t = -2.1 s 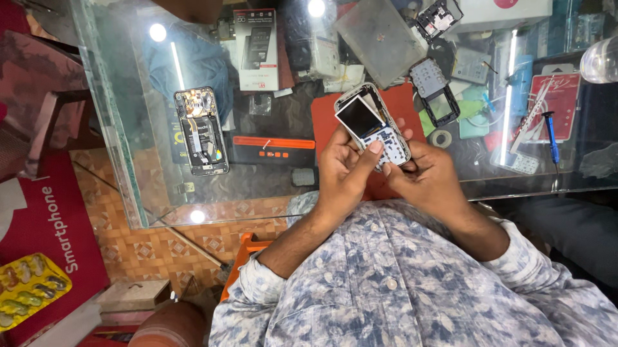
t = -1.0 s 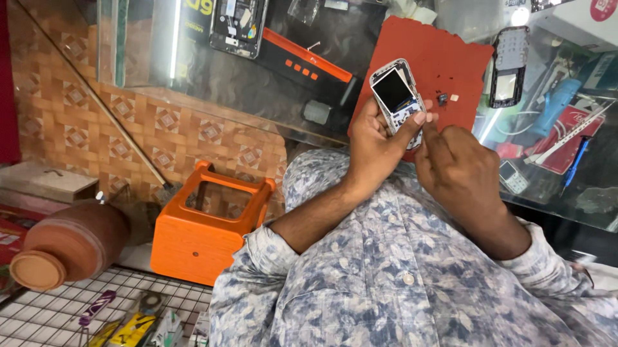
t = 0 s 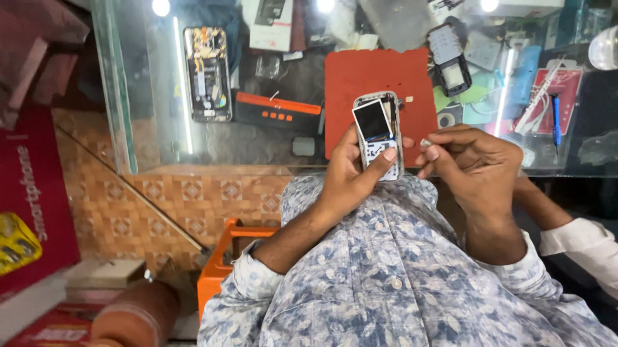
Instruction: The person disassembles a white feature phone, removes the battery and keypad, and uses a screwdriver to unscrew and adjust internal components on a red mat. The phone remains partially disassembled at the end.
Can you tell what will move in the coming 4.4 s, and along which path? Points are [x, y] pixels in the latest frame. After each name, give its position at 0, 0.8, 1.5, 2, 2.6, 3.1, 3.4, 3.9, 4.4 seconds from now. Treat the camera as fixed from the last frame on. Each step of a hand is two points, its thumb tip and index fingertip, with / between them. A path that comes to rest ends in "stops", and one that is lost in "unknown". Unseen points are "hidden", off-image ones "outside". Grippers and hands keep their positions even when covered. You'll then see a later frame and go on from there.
white feature phone: [379, 136] [386, 141] [395, 141] [391, 139] [397, 139] [397, 140] [398, 140] [395, 139] [400, 144]
left hand: [393, 151]/[391, 124] [400, 157]/[399, 131] [405, 157]/[403, 141] [407, 150]/[403, 138] [409, 152]/[408, 137] [409, 154]/[408, 138] [409, 155]/[409, 139] [405, 151]/[403, 135] [384, 139]/[406, 139]
right hand: [430, 148]/[432, 139] [435, 146]/[434, 137] [423, 145]/[432, 129] [419, 142]/[427, 130] [422, 144]/[422, 132] [417, 146]/[419, 127] [417, 144]/[421, 126] [414, 147]/[418, 133] [416, 133]/[423, 108]

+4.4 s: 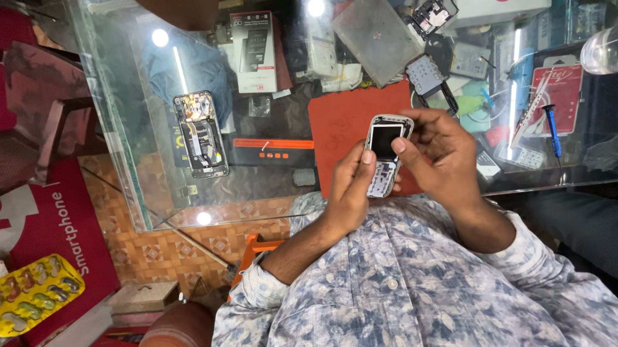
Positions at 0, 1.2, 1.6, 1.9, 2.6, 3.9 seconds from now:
white feature phone: [386, 155] [349, 148] [357, 150] [359, 148] [359, 148] [387, 153]
black front cover with keypad: [431, 85] [430, 91] [396, 125] [367, 149] [358, 147] hidden
left hand: [368, 152]/[392, 149] [324, 143]/[356, 138] [328, 139]/[372, 140] [332, 135]/[365, 128] [330, 138]/[370, 124] [368, 171]/[376, 141]
right hand: [400, 143]/[404, 118] [426, 89]/[446, 74] [410, 138]/[406, 140] [389, 166]/[368, 163] [360, 192]/[361, 115] [395, 149]/[392, 136]

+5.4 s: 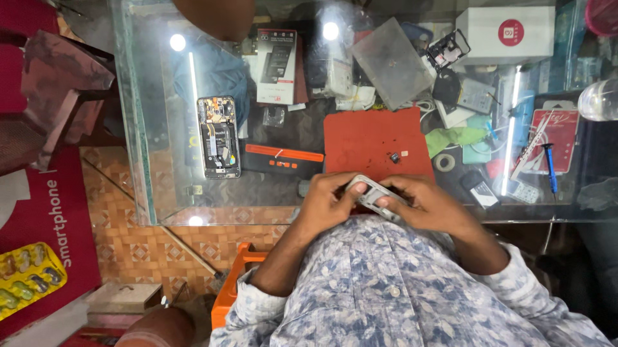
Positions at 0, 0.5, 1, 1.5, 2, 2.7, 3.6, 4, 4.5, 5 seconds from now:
white feature phone: [378, 198] [381, 195] [379, 196] [371, 196] [372, 186] [373, 183] [376, 188] stops
small black memory card: [394, 157] [394, 157] [394, 160] [394, 163] hidden hidden [383, 182] [381, 185] [384, 185] hidden
left hand: [364, 185]/[367, 180] [375, 202]/[370, 167] [369, 215]/[367, 183] [364, 197]/[359, 181] [362, 197]/[361, 173] [380, 206]/[388, 177] [375, 205]/[372, 166] [373, 208]/[373, 166] [375, 208]/[375, 168] [379, 208]/[378, 171]
right hand: [381, 203]/[374, 193] [392, 194]/[393, 181] [393, 170]/[395, 160] [399, 171]/[403, 164] [401, 188]/[395, 179] [379, 186]/[384, 170] [392, 200]/[383, 187] [385, 200]/[390, 185] stops

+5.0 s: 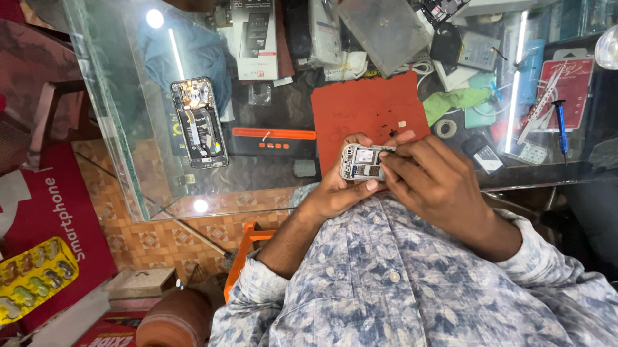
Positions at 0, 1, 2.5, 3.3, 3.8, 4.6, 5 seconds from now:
white feature phone: [375, 163] [376, 158] [347, 164] [373, 175] [373, 168] [378, 165] [379, 168]
small white SIM card: [402, 123] [402, 123] hidden [400, 181] [391, 180] hidden hidden
left hand: [378, 182]/[374, 142] [380, 176]/[373, 142] [330, 162]/[358, 125] [375, 207]/[374, 130] [379, 201]/[387, 144] [380, 200]/[389, 160] [379, 200]/[386, 176]
right hand: [386, 171]/[389, 159] [384, 169]/[387, 158] [400, 135]/[407, 130] [404, 193]/[406, 179] [394, 192]/[398, 178] [396, 203]/[388, 180] [396, 206]/[387, 182]

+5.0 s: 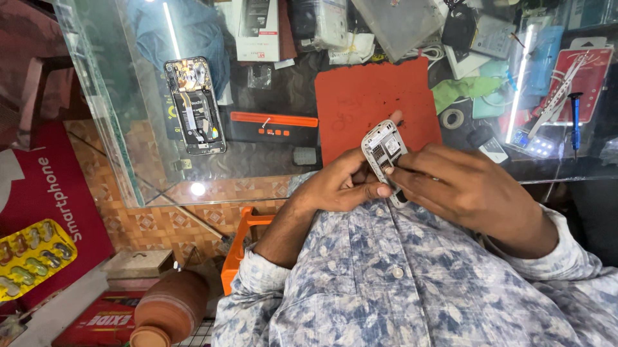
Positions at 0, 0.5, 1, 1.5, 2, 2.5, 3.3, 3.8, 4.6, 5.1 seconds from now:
white feature phone: [389, 160] [396, 176] [398, 176] [337, 138] [374, 135] stops
blue screwdriver: [576, 122] [576, 122] [576, 122] [576, 122] [576, 122] [574, 114] [535, 88] [442, 152] [424, 141] [429, 125]
metal tweezers: [557, 94] [557, 94] [557, 94] [557, 94] [557, 94] [556, 97] outside outside stops
left hand: [385, 192]/[394, 167] [385, 204]/[403, 174] [386, 203]/[403, 176] [320, 132]/[337, 126] [374, 124]/[376, 110] [376, 108]/[380, 101] [354, 145]/[337, 126] [382, 152]/[366, 133] [392, 142]/[383, 115] [378, 138]/[394, 115]
right hand: [404, 199]/[394, 174] [403, 194]/[400, 179] [400, 190]/[399, 179] [431, 118]/[429, 106] [484, 94]/[489, 91] [566, 131]/[572, 122] [515, 94]/[532, 83] [419, 156]/[471, 155] [410, 143]/[438, 145] [416, 131]/[443, 126]

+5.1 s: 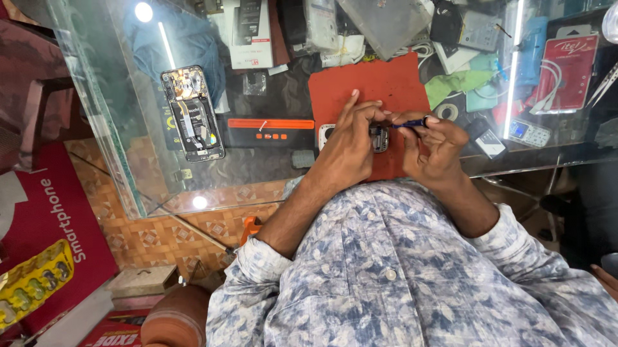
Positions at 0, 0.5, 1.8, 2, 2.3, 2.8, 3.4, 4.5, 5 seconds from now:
white feature phone: [354, 138] [360, 137] [364, 135] [369, 135] [377, 136] [388, 120] stops
blue screwdriver: [409, 123] [397, 121] [410, 120] [414, 118] [453, 120] [524, 126] [501, 147] [490, 149] [520, 158]
left hand: [365, 139]/[379, 116] [376, 156]/[361, 116] [378, 151]/[360, 116] [378, 152]/[359, 117] [390, 153]/[372, 119] [383, 98]/[384, 99] [388, 137]/[386, 130] [389, 142]/[382, 131] [401, 140]/[399, 125]
right hand: [402, 131]/[426, 124] [387, 136]/[415, 121] [381, 125]/[414, 117] [389, 126]/[412, 118] [413, 123]/[452, 121] [475, 133]/[535, 133] [452, 148]/[525, 154] [427, 157]/[484, 157] [430, 161]/[485, 164]

